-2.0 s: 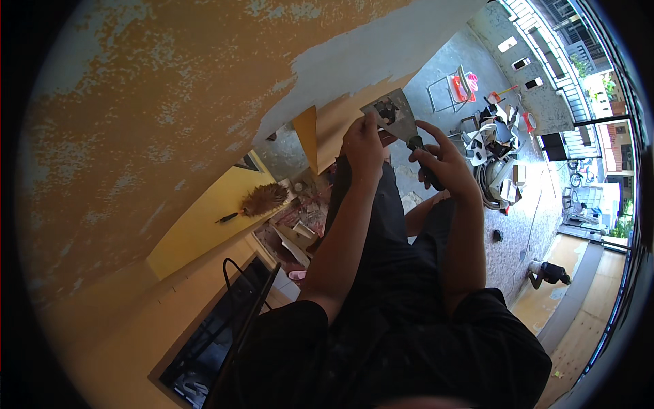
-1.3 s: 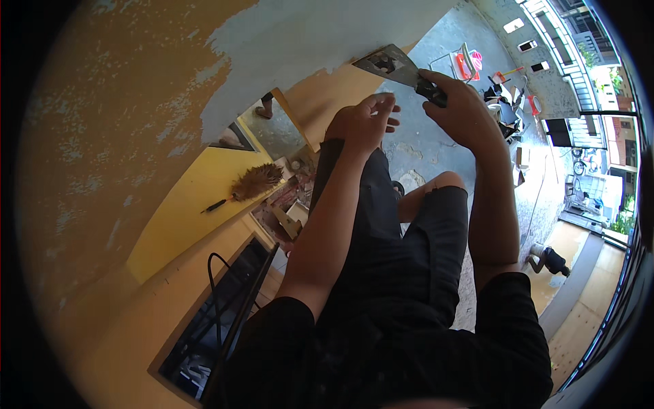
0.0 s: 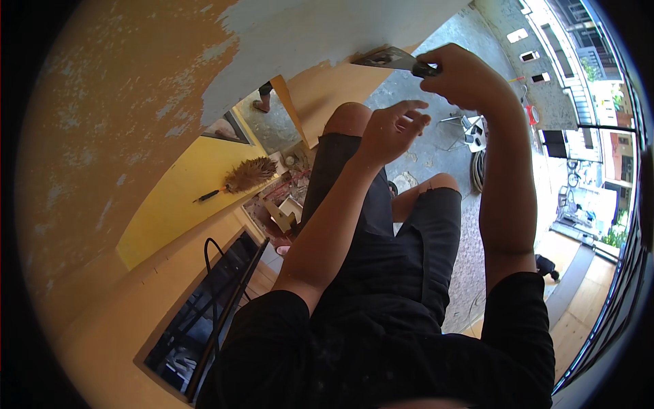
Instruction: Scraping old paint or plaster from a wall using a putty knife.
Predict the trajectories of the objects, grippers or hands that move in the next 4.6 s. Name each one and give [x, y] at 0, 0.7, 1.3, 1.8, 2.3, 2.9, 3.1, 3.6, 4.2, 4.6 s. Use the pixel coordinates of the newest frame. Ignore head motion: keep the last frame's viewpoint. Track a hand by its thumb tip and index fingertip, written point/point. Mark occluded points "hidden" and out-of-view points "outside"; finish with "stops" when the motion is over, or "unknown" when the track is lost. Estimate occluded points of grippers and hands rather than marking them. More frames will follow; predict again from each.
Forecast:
metal putty knife with dark green handle: [402, 61] [413, 60] [439, 72] [427, 60] [423, 57] [421, 55] [422, 55] [405, 76] [429, 53] [423, 52]
left hand: [428, 121]/[426, 107] [428, 78]/[427, 57] [425, 85]/[421, 83] [435, 60]/[454, 67] [432, 52]/[447, 62] [428, 50]/[446, 61] [424, 47]/[444, 60] [402, 69]/[420, 80] [453, 66]/[448, 41] [443, 59]/[444, 45]
right hand: [432, 86]/[428, 68] [449, 62]/[439, 58] [471, 90]/[470, 84] [475, 89]/[475, 81] [472, 78]/[473, 70] [467, 75]/[468, 67] [465, 68]/[466, 61] [428, 86]/[428, 81] [466, 52]/[465, 47] [468, 50]/[465, 39]

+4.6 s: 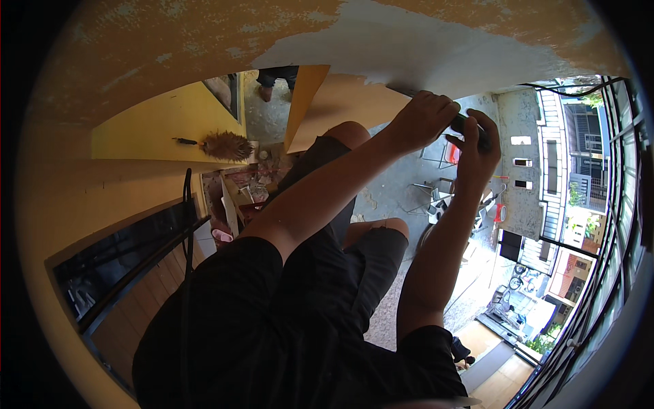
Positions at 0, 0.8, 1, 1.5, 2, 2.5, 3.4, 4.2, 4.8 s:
metal putty knife with dark green handle: [437, 109] [437, 112] [436, 111] [437, 113] [423, 117] [430, 115] [432, 116] [442, 118] [439, 106]
left hand: [450, 122]/[456, 112] [448, 130]/[459, 121] [449, 129]/[459, 122] [448, 126]/[457, 120] [433, 131]/[440, 126] [440, 133]/[452, 127] [445, 130]/[454, 124] [453, 133]/[462, 126] [456, 122]/[461, 111]
right hand: [473, 122]/[475, 114] [495, 121]/[471, 116] [500, 123]/[477, 118] [508, 121]/[492, 112] [476, 110]/[461, 114] [503, 118]/[468, 118] [506, 126]/[492, 116] [515, 139]/[486, 138] [512, 117]/[476, 111]

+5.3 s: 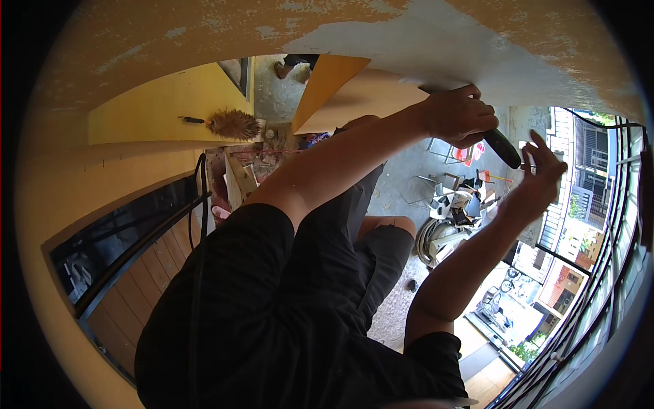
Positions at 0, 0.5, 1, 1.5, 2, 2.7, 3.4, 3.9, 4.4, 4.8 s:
metal putty knife with dark green handle: [472, 119] [464, 129] [458, 132] [467, 131] [468, 133] [468, 130] [433, 137] [419, 167] [458, 166] [424, 96]
left hand: [483, 137]/[488, 130] [474, 155]/[481, 148] [469, 166]/[474, 155] [477, 160]/[477, 149] [474, 159]/[472, 147] [476, 156]/[476, 146] [443, 159]/[443, 152] [430, 192]/[426, 187] [414, 182]/[418, 156] [410, 74]/[406, 88]
right hand: [563, 163]/[534, 134] [529, 152]/[498, 139] [517, 152]/[491, 147] [528, 163]/[506, 151] [542, 166]/[523, 146] [544, 146]/[515, 140] [558, 203]/[525, 177] [425, 206]/[429, 201] [431, 218]/[447, 196] [400, 166]/[428, 139]

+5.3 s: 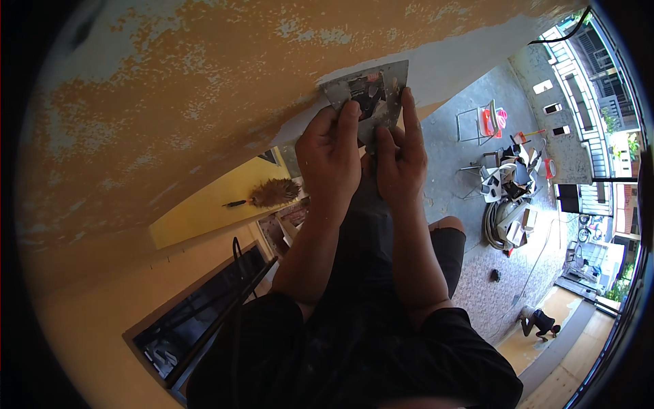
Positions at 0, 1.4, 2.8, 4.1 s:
metal putty knife with dark green handle: [372, 123] [364, 120] [404, 106] [405, 107]
left hand: [350, 105]/[356, 112] [347, 94]/[352, 101] [386, 89]/[391, 97] [385, 81]/[390, 90]
right hand: [378, 133]/[403, 96] [372, 122]/[403, 84] [412, 99]/[430, 71] [412, 95]/[431, 66]

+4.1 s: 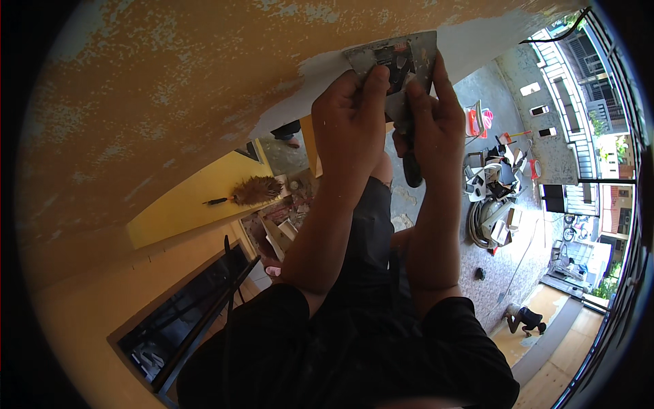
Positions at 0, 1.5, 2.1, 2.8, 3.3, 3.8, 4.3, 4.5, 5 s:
metal putty knife with dark green handle: [401, 98] [392, 95] [383, 106] [385, 102] [397, 113] [428, 98] [407, 87] [403, 88] [400, 88]
left hand: [380, 69]/[385, 79] [380, 64]/[374, 85] [363, 84]/[369, 90] [361, 76]/[373, 84] [386, 90]/[387, 100] [391, 127]/[389, 117] [263, 86]/[247, 65] [238, 91]/[210, 63] [256, 88]/[231, 54]
right hand: [409, 85]/[429, 58] [406, 84]/[426, 61] [394, 98]/[417, 65] [395, 93]/[417, 60] [403, 111]/[434, 80] [396, 104]/[456, 54] [373, 90]/[432, 42] stops

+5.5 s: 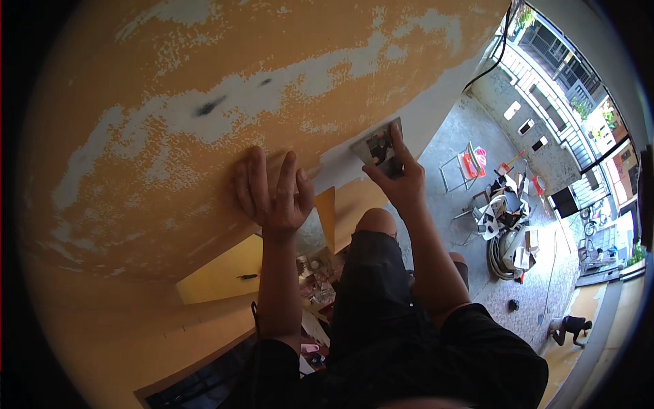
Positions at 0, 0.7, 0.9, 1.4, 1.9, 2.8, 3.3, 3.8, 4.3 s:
metal putty knife with dark green handle: [386, 161] [403, 149] [399, 147] [398, 142] [416, 111] [422, 133] [427, 127] [442, 118] [453, 106]
right hand: [368, 168]/[397, 123] [379, 157]/[406, 115] [376, 155]/[405, 114] [375, 153]/[406, 110] [395, 112]/[432, 82] [399, 135]/[431, 94] [405, 135]/[434, 94] [420, 122]/[446, 83] [434, 108]/[458, 77]

